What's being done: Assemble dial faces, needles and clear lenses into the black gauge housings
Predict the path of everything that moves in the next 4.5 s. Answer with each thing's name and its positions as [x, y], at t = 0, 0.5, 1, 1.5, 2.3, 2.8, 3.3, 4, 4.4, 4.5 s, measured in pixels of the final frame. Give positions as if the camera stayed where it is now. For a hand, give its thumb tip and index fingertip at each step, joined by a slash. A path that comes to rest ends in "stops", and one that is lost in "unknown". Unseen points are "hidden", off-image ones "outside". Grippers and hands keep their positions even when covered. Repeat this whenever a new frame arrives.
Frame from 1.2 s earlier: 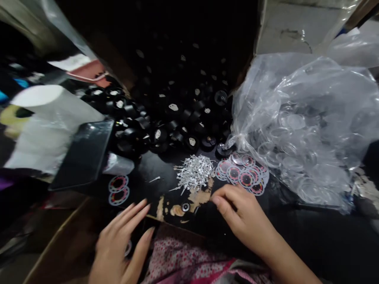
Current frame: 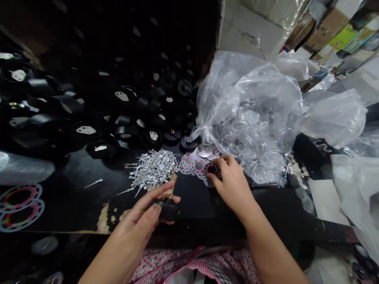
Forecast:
black gauge housing: [168, 209] [173, 190] [181, 195] [155, 213] [125, 202] [112, 209] [127, 206] [173, 189] [171, 193] [170, 196]
red and grey dial face: [212, 170] [199, 185] [186, 197] [157, 216] [126, 202] [113, 208] [127, 206] [174, 192] [173, 197] [171, 201]
white gauge needle: hidden hidden hidden hidden hidden hidden [155, 198] [175, 195] [174, 199] [172, 202]
left hand: [159, 195]/[169, 185] [164, 183]/[172, 175] [177, 197]/[182, 183] [158, 213]/[160, 198] [131, 198]/[135, 191] [113, 204]/[121, 196] [124, 205]/[129, 194] [175, 193]/[173, 183] [176, 197]/[173, 187] [176, 199]/[174, 188]
right hand: [212, 172]/[212, 163] [199, 179]/[195, 176] [187, 188]/[194, 189] [174, 203]/[171, 201] [163, 181]/[166, 180] [157, 191]/[160, 191] [156, 194]/[161, 196] [181, 192]/[181, 199] [182, 197]/[183, 207] [182, 200]/[185, 212]

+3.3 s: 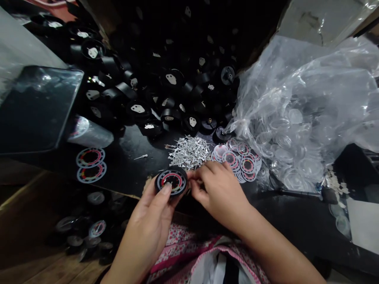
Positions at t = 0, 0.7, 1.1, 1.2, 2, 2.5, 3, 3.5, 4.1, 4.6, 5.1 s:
black gauge housing: [172, 182] [209, 176] [209, 179] [207, 182] [227, 193] [224, 191] [228, 191] [220, 184] [223, 184] [218, 190] [220, 182]
red and grey dial face: [172, 182] [210, 178] [211, 184] [209, 187] [227, 193] [224, 189] [228, 190] [220, 183] [222, 183] [218, 190] [219, 183]
white gauge needle: [191, 181] [213, 182] [212, 186] [210, 188] [227, 192] [227, 191] [228, 190] [220, 183] [218, 186] [216, 188] hidden
thin black hand tool: [298, 193] [298, 193] [298, 193] [298, 193] [279, 195] [279, 190] [278, 185] [292, 193] [299, 194] stops
clear round lens: hidden hidden hidden hidden hidden hidden hidden hidden hidden [266, 139] [222, 180]
left hand: [170, 181]/[173, 172] [211, 180]/[208, 170] [213, 184]/[211, 174] [213, 186]/[211, 175] [220, 188]/[227, 187] [227, 188]/[230, 187] [223, 188]/[228, 186] [215, 177]/[220, 176] [219, 180]/[222, 180] [223, 183]/[216, 174] [223, 180]/[222, 168]
right hand: [192, 177]/[195, 180] [218, 181]/[217, 187] [220, 185]/[220, 195] [218, 188]/[221, 200] [294, 189]/[295, 190] [252, 196]/[252, 216] [307, 191]/[305, 199] [303, 191]/[293, 189] [228, 182]/[224, 187] [265, 144]/[262, 130] [227, 176]/[218, 167]

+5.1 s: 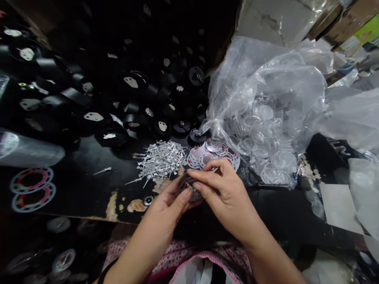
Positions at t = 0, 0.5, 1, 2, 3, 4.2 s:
black gauge housing: [191, 188] [198, 198] [190, 205] [151, 222] hidden hidden
clear round lens: [192, 186] [200, 203] [190, 211] [142, 226] hidden hidden
left hand: [193, 185]/[195, 172] [203, 203]/[205, 177] [199, 206]/[201, 186] [126, 196]/[158, 201] [70, 205]/[78, 187] [171, 189]/[179, 173]
right hand: [197, 181]/[187, 173] [200, 171]/[202, 190] [193, 175]/[200, 196] [148, 235]/[167, 234] [142, 234]/[157, 237] [223, 169]/[222, 161]

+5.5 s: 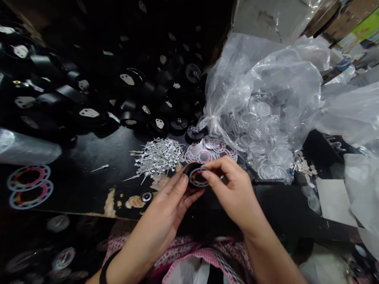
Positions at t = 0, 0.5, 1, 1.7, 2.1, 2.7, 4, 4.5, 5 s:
thin black hand tool: [268, 181] [268, 181] [268, 181] [268, 181] [268, 181] [268, 181] [268, 181] [261, 181] [233, 188]
black gauge housing: [195, 175] [197, 183] [196, 184] [152, 200] [117, 195] [158, 183] [174, 190] [162, 185] [200, 190]
red and grey dial face: [200, 177] [198, 186] [197, 186] [151, 202] [117, 194] [158, 183] hidden [162, 184] [200, 189]
white gauge needle: hidden hidden hidden hidden hidden [182, 183] [177, 197] [164, 185] [200, 189]
left hand: [188, 171]/[194, 166] [192, 180]/[199, 170] [191, 182]/[198, 171] [157, 198]/[158, 188] [121, 190]/[124, 186] [156, 181]/[161, 170] [182, 196]/[180, 183] [162, 185]/[165, 177] [193, 186]/[201, 185]
right hand: [209, 170]/[207, 170] [200, 176]/[203, 179] [199, 178]/[205, 179] [171, 193]/[166, 189] [154, 181]/[159, 182] [184, 184]/[187, 189] [188, 195]/[190, 209] [264, 175]/[256, 181] [254, 178]/[252, 177]

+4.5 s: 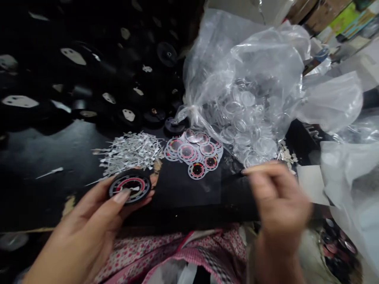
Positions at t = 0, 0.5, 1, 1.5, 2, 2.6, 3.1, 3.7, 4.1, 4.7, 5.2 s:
thin black hand tool: [243, 173] [215, 182] hidden hidden hidden [247, 167] [250, 169] stops
black gauge housing: [130, 188] [179, 188] [172, 191] [178, 192] [177, 193] [160, 180] [169, 186] [163, 189] [161, 189] [159, 183] [162, 182]
red and grey dial face: [130, 188] [179, 187] [172, 190] [178, 191] [177, 193] [160, 180] [170, 188] [163, 188] [161, 188] [159, 183] [164, 183]
white gauge needle: [133, 189] [179, 187] [178, 189] [177, 191] [178, 192] [161, 180] [162, 184] [165, 190] [164, 191] [160, 183] hidden
clear round lens: hidden hidden hidden hidden hidden hidden hidden hidden [223, 117] [211, 126] [162, 182]
left hand: [131, 188]/[135, 179] [170, 185]/[180, 183] [173, 186]/[177, 180] [176, 187]/[178, 182] [174, 185]/[179, 182] [148, 173]/[157, 168] [167, 183]/[169, 174] [167, 180]/[164, 175] [167, 180]/[165, 176] [162, 178]/[163, 175] [167, 178]/[169, 165]
right hand: [244, 168]/[236, 175] [233, 172]/[231, 171] [183, 186]/[173, 208] [192, 188]/[185, 215] [202, 182]/[192, 200] [261, 161]/[253, 162] [172, 184]/[172, 188] [220, 120]/[223, 111] [218, 117]/[216, 113] [207, 126]/[202, 114] [169, 167]/[164, 167]

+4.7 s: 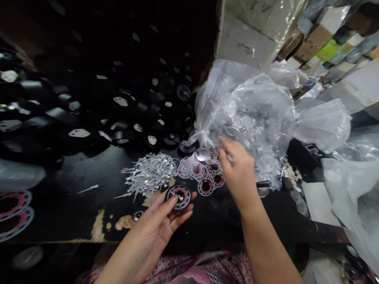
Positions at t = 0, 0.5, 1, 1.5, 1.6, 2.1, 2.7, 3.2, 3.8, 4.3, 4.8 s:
black gauge housing: [178, 198] [182, 196] [190, 205] [184, 204] [185, 206] [183, 206] [156, 212] [160, 228] [160, 240] [139, 216] [156, 226]
clear round lens: [220, 148] [183, 196] [191, 208] [185, 209] [186, 210] [183, 213] [151, 221] [155, 235] hidden hidden hidden
left hand: [181, 194]/[181, 190] [186, 193]/[186, 181] [191, 207]/[195, 183] [186, 207]/[191, 185] [188, 210]/[191, 184] [187, 215]/[190, 186] [130, 195]/[161, 196] [144, 196]/[162, 219] [149, 209]/[163, 228] [118, 177]/[141, 199] [134, 200]/[155, 210]
right hand: [218, 148]/[213, 138] [189, 184]/[184, 184] [192, 175]/[194, 194] [187, 173]/[191, 194] [189, 176]/[191, 198] [196, 171]/[190, 195] [152, 233]/[171, 217] [144, 249]/[173, 238] [151, 252]/[169, 252] [125, 256]/[160, 218] [149, 240]/[170, 228]

